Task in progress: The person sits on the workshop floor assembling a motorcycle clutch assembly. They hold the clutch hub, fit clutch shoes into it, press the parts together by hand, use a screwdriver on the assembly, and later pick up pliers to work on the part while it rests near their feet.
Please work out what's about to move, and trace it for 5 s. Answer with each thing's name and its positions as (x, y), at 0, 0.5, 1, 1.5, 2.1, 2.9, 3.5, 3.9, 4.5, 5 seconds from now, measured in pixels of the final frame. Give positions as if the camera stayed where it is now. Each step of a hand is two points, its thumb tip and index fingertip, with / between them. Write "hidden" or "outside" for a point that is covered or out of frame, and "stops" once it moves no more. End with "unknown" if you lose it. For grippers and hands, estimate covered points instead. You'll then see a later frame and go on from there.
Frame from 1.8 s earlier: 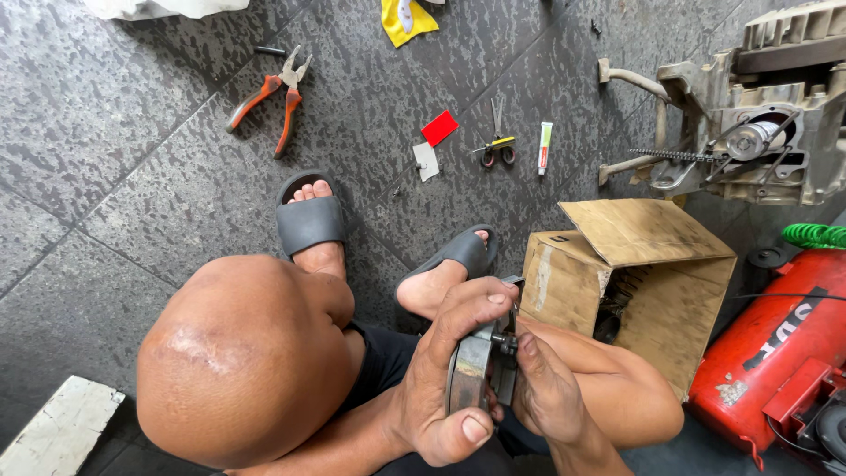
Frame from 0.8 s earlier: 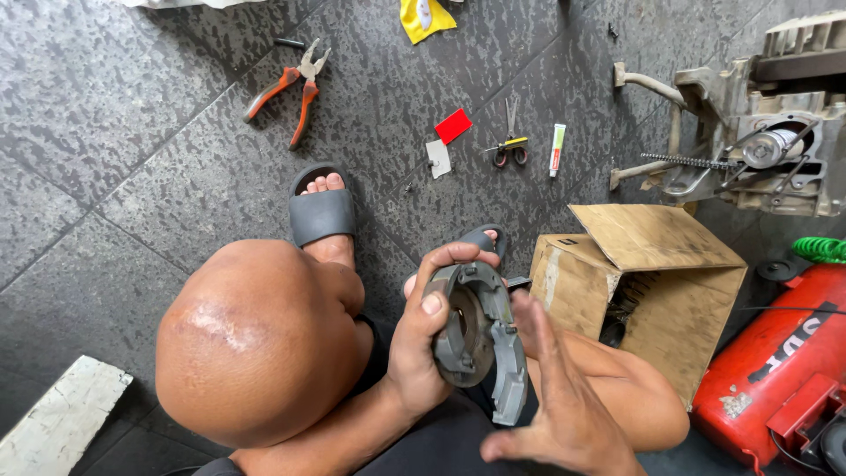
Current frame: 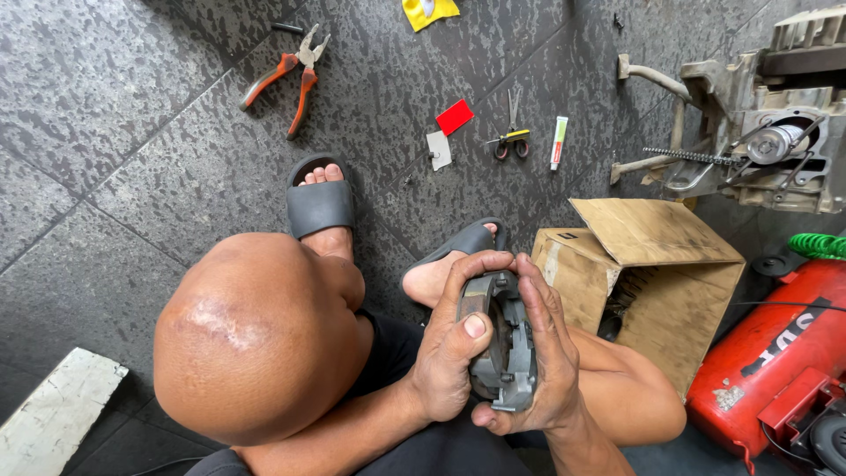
round metal clutch assembly: (497, 338) (500, 339) (495, 346) (487, 344) (493, 355) (491, 341) (498, 341) (497, 349) (494, 323) (476, 313)
left hand: (480, 323)/(505, 263) (478, 321)/(506, 266) (466, 348)/(501, 272) (465, 360)/(505, 259) (481, 408)/(516, 288) (463, 320)/(504, 260) (477, 318)/(510, 263) (489, 329)/(514, 256) (474, 278)/(492, 241) (450, 271)/(471, 248)
right hand: (473, 417)/(528, 280) (472, 414)/(531, 278) (493, 442)/(550, 283) (507, 368)/(493, 323) (545, 343)/(488, 329) (480, 448)/(541, 304) (470, 409)/(537, 295) (466, 444)/(524, 281) (496, 397)/(507, 257) (486, 342)/(481, 249)

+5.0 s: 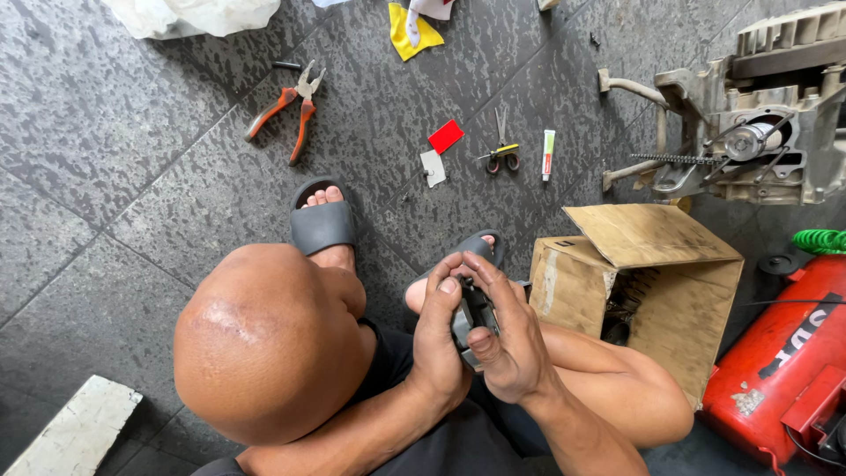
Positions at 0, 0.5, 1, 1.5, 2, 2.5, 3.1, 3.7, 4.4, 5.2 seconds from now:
round metal clutch assembly: (473, 317) (458, 319) (265, 339) (339, 122) (388, 145) (383, 143) (379, 147) (381, 148) (380, 143) (380, 135)
small yellow screwdriver: (501, 149) (501, 149) (501, 149) (501, 149) (501, 149) (501, 149) (501, 149) (498, 154) (411, 148) (412, 155)
left hand: (446, 278)/(466, 257) (407, 285)/(464, 238) (259, 236)/(301, 158) (341, 80)/(352, 55) (395, 104)/(385, 91) (366, 119)/(365, 107) (407, 147)/(401, 144) (410, 144)/(400, 146) (412, 134)/(400, 127) (414, 127)/(397, 72)
right hand: (481, 341)/(475, 256) (551, 249)/(531, 205) (404, 234)/(466, 204) (437, 188)/(442, 179) (416, 164)/(421, 150) (400, 157)/(396, 141) (397, 147)/(388, 140) (485, 147)/(488, 130) (405, 139)/(409, 131) (402, 142)/(413, 136)

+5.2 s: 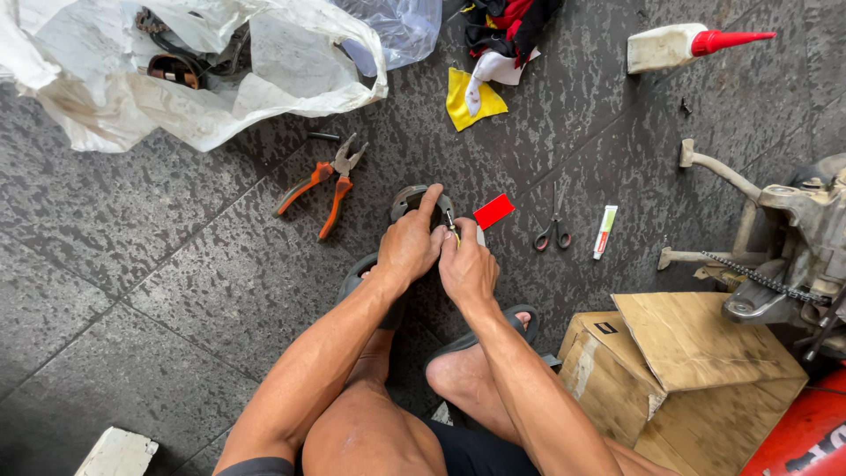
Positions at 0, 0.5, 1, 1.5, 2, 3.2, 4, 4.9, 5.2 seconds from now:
small yellow screwdriver: (453, 230) (460, 213) (479, 281) (453, 271) (473, 221) (450, 231) (447, 234) (439, 219) (466, 217)
left hand: (461, 214)/(449, 149) (456, 217)/(458, 159) (444, 209)/(445, 183) (452, 257)/(451, 240) (447, 203)/(443, 186) (440, 205)/(436, 190) (448, 204)/(431, 182) (450, 209)/(443, 155) (453, 203)/(446, 151)
right hand: (444, 219)/(457, 207) (454, 211)/(454, 211) (451, 257)/(461, 254) (447, 233)/(449, 239) (450, 191)/(457, 189) (426, 201)/(428, 225) (438, 225)/(439, 214) (431, 208)/(441, 215) (436, 216)/(448, 212)

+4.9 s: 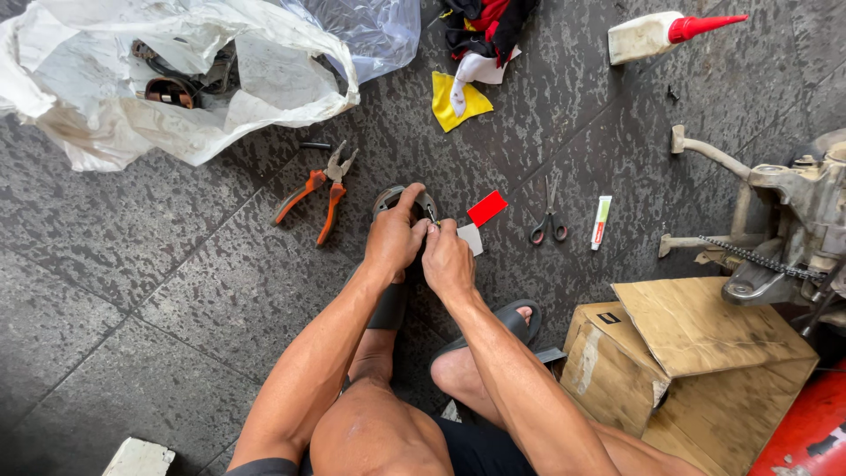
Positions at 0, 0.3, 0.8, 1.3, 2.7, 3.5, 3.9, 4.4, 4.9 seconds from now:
small yellow screwdriver: (434, 219) (460, 217) (505, 212) (493, 245) (450, 214) (450, 211) (449, 211) (446, 226) (438, 217)
left hand: (442, 209)/(432, 157) (445, 203)/(435, 153) (430, 223)/(457, 187) (443, 230)/(437, 224) (430, 180)/(433, 193) (433, 185)/(438, 194) (436, 179)/(434, 192) (446, 198)/(438, 190) (445, 198)/(420, 143)
right hand: (424, 209)/(436, 215) (430, 218)/(443, 213) (484, 196)/(491, 192) (469, 220)/(478, 216) (427, 193)/(429, 182) (425, 193)/(427, 185) (424, 192)/(427, 186) (436, 209)/(436, 202) (430, 198)/(438, 201)

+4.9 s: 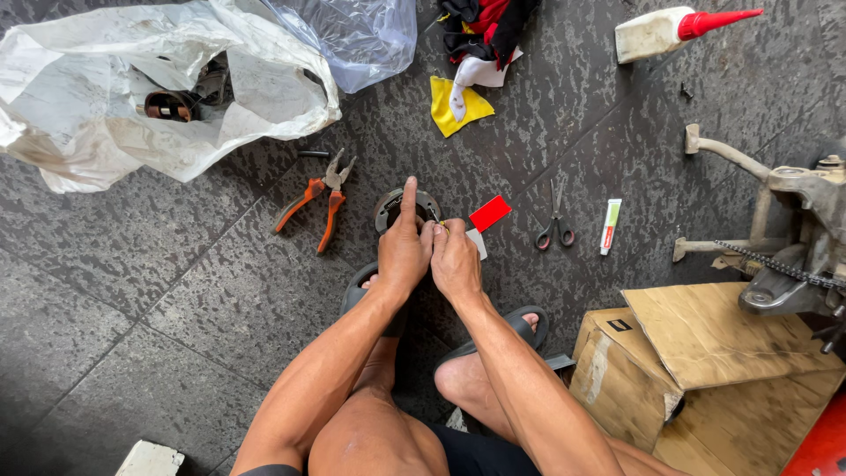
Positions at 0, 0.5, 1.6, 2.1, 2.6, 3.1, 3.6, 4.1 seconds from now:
small yellow screwdriver: (439, 223) hidden (496, 248) (489, 240) (490, 249) stops
short black rubber tube: (313, 153) (313, 153) (313, 153) (313, 153) (313, 153) (313, 153) (423, 156) (439, 240)
left hand: (445, 205)/(419, 149) (444, 201)/(438, 157) (332, 426)/(252, 424) (383, 306)/(375, 273) (395, 281)/(389, 261) (399, 269)/(392, 255) (286, 243)/(269, 209) (402, 199)/(395, 171)
right hand: (430, 205)/(439, 207) (429, 207)/(445, 215) (487, 234)/(506, 226) (461, 242)/(484, 219) (430, 261)/(436, 240) (315, 161)/(320, 143) (408, 138)/(409, 126) (429, 228)/(431, 216)

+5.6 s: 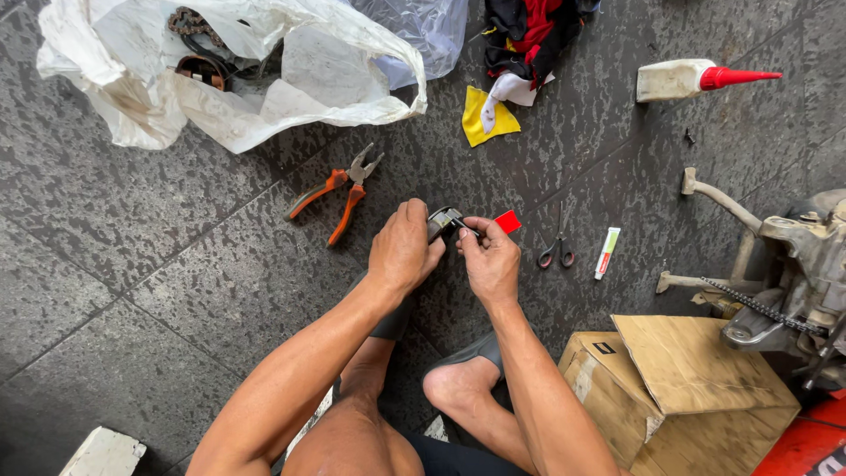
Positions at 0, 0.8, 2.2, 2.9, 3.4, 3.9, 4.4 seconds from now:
round metal clutch assembly: (440, 225) (445, 229) (424, 217) stops
orange-handled pliers: (344, 190) (344, 190) (358, 203) (455, 308) (460, 317) (466, 316) (456, 314)
short black rubber tube: (467, 229) (471, 232) (313, 222) (431, 273) (442, 292) (439, 297) (431, 278)
left hand: (451, 227)/(429, 201) (457, 235)/(435, 212) (337, 205)/(324, 202) (427, 286)/(415, 283) (440, 305)/(430, 299) (443, 312)/(438, 295) (439, 286)/(441, 273)
right hand: (457, 211)/(456, 201) (461, 219)/(464, 209) (344, 229)/(348, 217) (444, 358)/(436, 338) (446, 365)/(458, 359) (449, 359)/(458, 354) (439, 362)/(450, 361)

